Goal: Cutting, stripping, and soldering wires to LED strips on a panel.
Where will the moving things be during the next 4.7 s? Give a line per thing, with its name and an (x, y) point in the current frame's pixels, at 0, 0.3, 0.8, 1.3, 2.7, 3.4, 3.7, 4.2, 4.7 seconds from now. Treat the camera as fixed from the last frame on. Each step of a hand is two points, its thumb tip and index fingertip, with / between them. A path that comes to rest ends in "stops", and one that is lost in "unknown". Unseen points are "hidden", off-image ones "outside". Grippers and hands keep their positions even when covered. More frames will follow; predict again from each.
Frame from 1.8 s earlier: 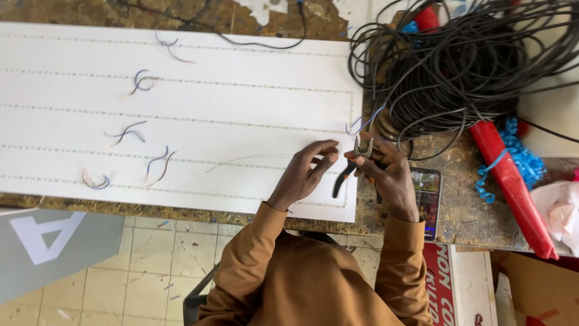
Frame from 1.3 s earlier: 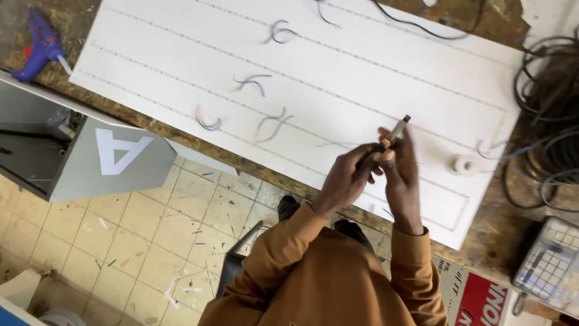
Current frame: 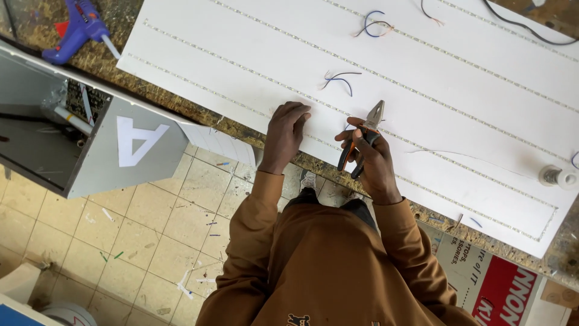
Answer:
pliers with orange and black handles: (365, 134) (363, 130) (364, 129) (354, 110) (404, 96) (398, 99) (397, 105) (369, 100) (366, 113)
short black wire piece: hidden hidden hidden hidden (368, 98) (366, 93) (366, 96) (339, 90) hidden
left hand: (305, 112)/(310, 108) (308, 104)/(316, 95) (318, 93)/(310, 75) (341, 93)/(326, 83) (368, 90)/(375, 88) (363, 89)/(365, 93) (363, 92)/(365, 98) (333, 90)/(338, 95) (277, 84)/(275, 75)
right hand: (359, 131)/(349, 120) (357, 129)/(348, 116) (355, 127)/(347, 113) (335, 114)/(337, 98) (376, 95)/(393, 81) (371, 99)/(388, 84) (369, 102)/(386, 87) (342, 97)/(358, 84) (339, 117)/(361, 97)

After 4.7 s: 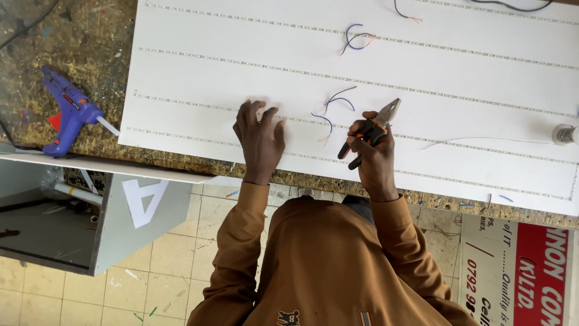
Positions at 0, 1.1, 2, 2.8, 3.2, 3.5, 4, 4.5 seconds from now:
pliers with orange and black handles: (375, 128) (374, 139) (416, 143) (443, 146) (441, 153) (444, 157) (434, 159) (383, 148)
short blue wire piece: (327, 121) (348, 127) (406, 130) (420, 142) (424, 152) (428, 155) (417, 159) (365, 148)
left hand: (280, 121)/(277, 114) (343, 116)/(347, 115) (398, 129)/(402, 125) (411, 146)/(424, 144) (411, 151)/(429, 154) (415, 155)/(430, 156) (405, 162)/(420, 161) (355, 149)/(363, 152)
right hand: (350, 138)/(366, 114) (347, 148)/(355, 132) (393, 147)/(398, 121) (415, 145)/(422, 136) (417, 153)/(418, 140) (419, 156)/(420, 143) (407, 158)/(414, 153) (366, 151)/(365, 142)

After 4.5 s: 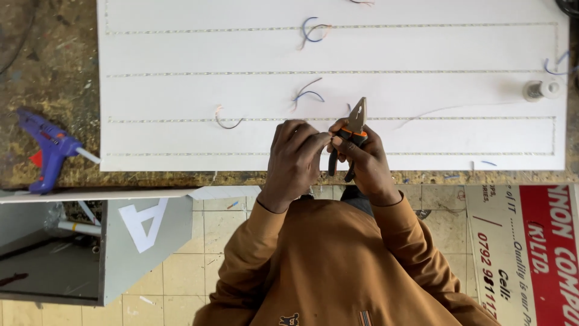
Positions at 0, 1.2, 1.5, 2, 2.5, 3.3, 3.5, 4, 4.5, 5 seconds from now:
pliers with orange and black handles: (352, 134) (389, 125) (388, 119) (368, 118) (341, 121) (362, 133) (362, 133) (356, 131) (336, 121) (403, 109)
short blue wire piece: (331, 137) (265, 153) stops
short blue wire piece: (310, 92) (324, 92) (326, 92) (308, 88) (331, 98) (357, 114) (357, 116) (323, 101) (282, 94) (286, 68)
left hand: (322, 139)/(330, 140) (315, 105)/(323, 103) (317, 97)/(324, 96) (303, 96)/(307, 94) (327, 113)/(333, 105) (352, 124)/(358, 120) (349, 124)/(356, 122) (337, 117)/(345, 111) (290, 101)/(306, 102) (290, 73)/(302, 79)
right hand: (335, 140)/(334, 130) (372, 135)/(376, 111) (369, 131)/(374, 106) (353, 132)/(356, 104) (320, 136)/(319, 103) (336, 141)/(340, 113) (339, 138)/(340, 112) (340, 133)/(338, 123) (324, 127)/(325, 120) (390, 98)/(404, 92)

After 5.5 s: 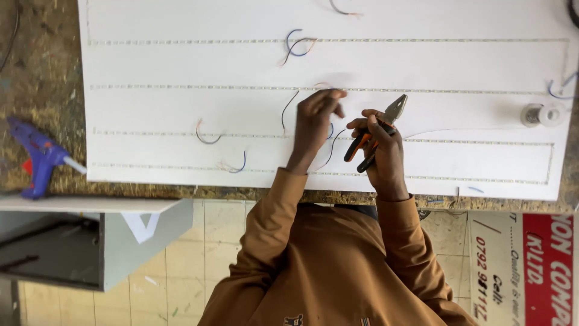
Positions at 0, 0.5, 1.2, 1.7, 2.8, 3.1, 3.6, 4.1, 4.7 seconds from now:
pliers with orange and black handles: (380, 128) (394, 107) (371, 122) (383, 130) (380, 128) (367, 96) (311, 90) (377, 96) (429, 89)
short blue wire piece: (327, 88) (314, 97) stops
short black wire piece: (285, 109) (293, 93) (323, 108) hidden (322, 108) (318, 89) (278, 57) (270, 67) (287, 91)
left hand: (337, 94)/(345, 92) (294, 103)/(292, 100) (321, 107)/(324, 105) (382, 136)/(390, 130) (354, 117)/(363, 120) (342, 89)/(354, 81) (279, 62)/(295, 63) (271, 71)/(285, 74) (278, 74)/(273, 64)
right hand: (373, 117)/(365, 112) (376, 110)/(375, 100) (349, 128)/(349, 109) (353, 130)/(358, 113) (369, 118)/(366, 115) (344, 99)/(342, 94) (298, 91)/(298, 90) (371, 84)/(361, 75) (406, 92)/(422, 61)

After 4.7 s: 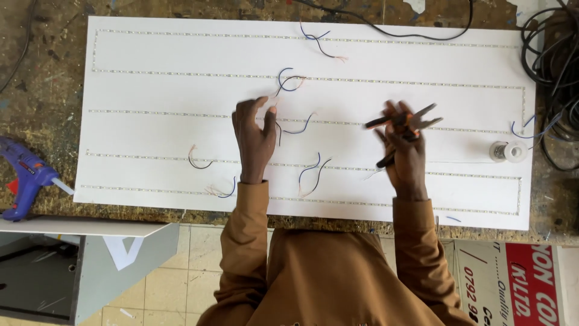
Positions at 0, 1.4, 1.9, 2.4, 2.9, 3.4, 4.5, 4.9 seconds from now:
pliers with orange and black handles: (407, 126) (371, 131) (364, 128) (362, 138) (363, 150) (390, 148) (379, 142) (370, 142)
short blue wire piece: (280, 79) (308, 93) (341, 123) (348, 126) (359, 134) (359, 105) (287, 60) (291, 79)
left hand: (271, 106)/(267, 97) (311, 93)/(315, 91) (338, 128)/(341, 124) (345, 127)/(346, 126) (357, 130)/(358, 130) (359, 135)/(362, 133) (292, 83)/(298, 84) (316, 103)/(304, 86)
right hand: (386, 127)/(400, 102) (353, 124)/(351, 114) (346, 129)/(343, 119) (343, 139)/(339, 119) (346, 145)/(343, 131) (369, 138)/(368, 133) (361, 131)/(361, 129) (364, 137)/(369, 130)

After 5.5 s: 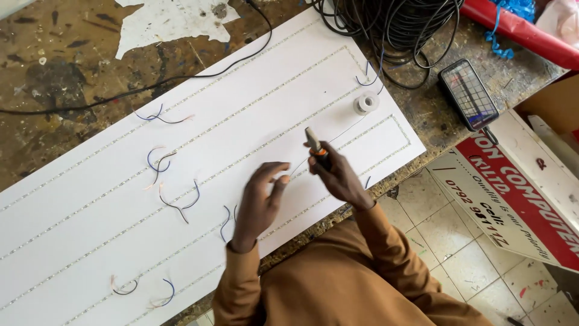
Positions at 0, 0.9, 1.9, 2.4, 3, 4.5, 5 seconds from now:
pliers with orange and black handles: (319, 151) (360, 60) (359, 58) (359, 58) (359, 58) (359, 58) hidden
white spool of solder wire: (365, 104) (365, 104) (378, 157) (366, 218) (365, 231) (263, 187) (263, 187)
left hand: (289, 175)/(290, 165) (338, 140)/(334, 131) (359, 177)/(348, 166) (349, 227)/(345, 216) (336, 245)/(334, 235) (217, 227)/(220, 223) (187, 264)/(172, 255)
right hand: (307, 160)/(305, 150) (369, 78)/(368, 46) (387, 153)/(368, 144) (370, 203)/(351, 199) (361, 242)/(354, 240) (201, 237)/(203, 243) (175, 261)/(162, 257)

